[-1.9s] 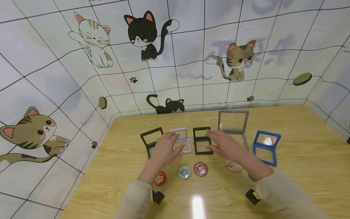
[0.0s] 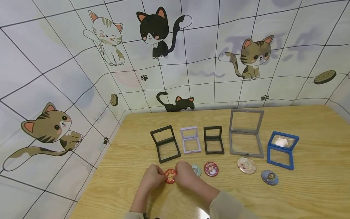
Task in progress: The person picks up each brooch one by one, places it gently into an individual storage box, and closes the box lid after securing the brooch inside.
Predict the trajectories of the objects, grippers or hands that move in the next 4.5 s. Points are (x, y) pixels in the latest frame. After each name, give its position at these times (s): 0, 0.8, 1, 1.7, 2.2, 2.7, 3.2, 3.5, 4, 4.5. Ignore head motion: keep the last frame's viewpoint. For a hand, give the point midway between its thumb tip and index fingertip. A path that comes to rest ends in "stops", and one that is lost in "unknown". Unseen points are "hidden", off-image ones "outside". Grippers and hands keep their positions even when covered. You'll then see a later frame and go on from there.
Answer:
red paw-print brooch: (170, 176) (171, 174) (171, 172) (170, 165) (169, 162) (169, 159) (169, 156) (168, 153) stops
left hand: (168, 179) (169, 176) (169, 173) (168, 165) (167, 162) (167, 159) (167, 155) (166, 153) stops
right hand: (178, 176) (178, 173) (177, 172) (177, 165) (177, 162) (176, 158) (176, 155) (175, 153) (175, 151) (175, 150)

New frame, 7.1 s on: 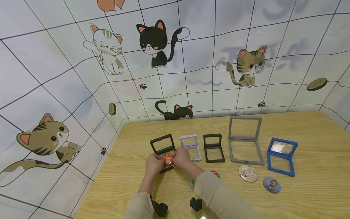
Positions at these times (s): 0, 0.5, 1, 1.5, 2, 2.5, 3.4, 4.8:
larger black storage box: (165, 151) (165, 151) (165, 151) (165, 151) (166, 152) (166, 153) (167, 156) (168, 159)
left hand: (166, 161) (166, 161) (166, 160) (153, 149) (156, 142) (156, 142) (158, 149) (163, 159)
right hand: (174, 160) (175, 160) (180, 161) (181, 163) stops

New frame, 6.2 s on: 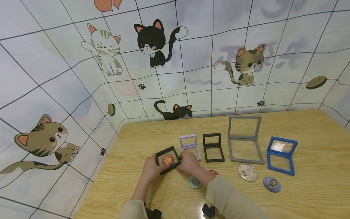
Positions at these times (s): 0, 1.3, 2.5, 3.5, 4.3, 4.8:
teal round brooch: (195, 181) (195, 181) (195, 181) (195, 181) (193, 179) (191, 174)
left hand: (164, 160) (164, 161) (161, 176) (192, 184) (191, 182) (189, 175)
right hand: (180, 164) (180, 164) (191, 165) (200, 179) (198, 178) (196, 173)

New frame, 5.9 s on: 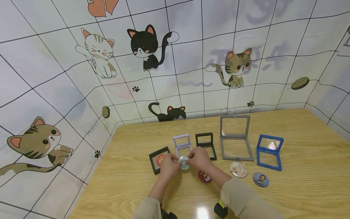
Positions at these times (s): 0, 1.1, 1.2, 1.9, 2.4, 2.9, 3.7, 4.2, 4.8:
teal round brooch: (184, 162) (185, 156) (185, 155) stops
left hand: (182, 163) (182, 155) stops
right hand: (189, 161) (190, 154) stops

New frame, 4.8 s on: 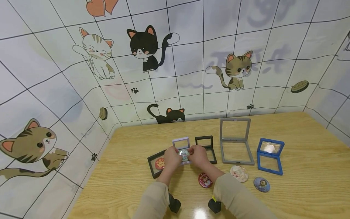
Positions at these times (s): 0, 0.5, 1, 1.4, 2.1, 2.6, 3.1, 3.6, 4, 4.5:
left hand: (181, 156) (182, 157) (182, 157) (182, 157) (182, 158) (181, 158) (181, 157) (174, 143) (178, 145) (179, 147)
right hand: (190, 155) (190, 155) (191, 155) (190, 155) (190, 155) (190, 155) (192, 156) (193, 164) stops

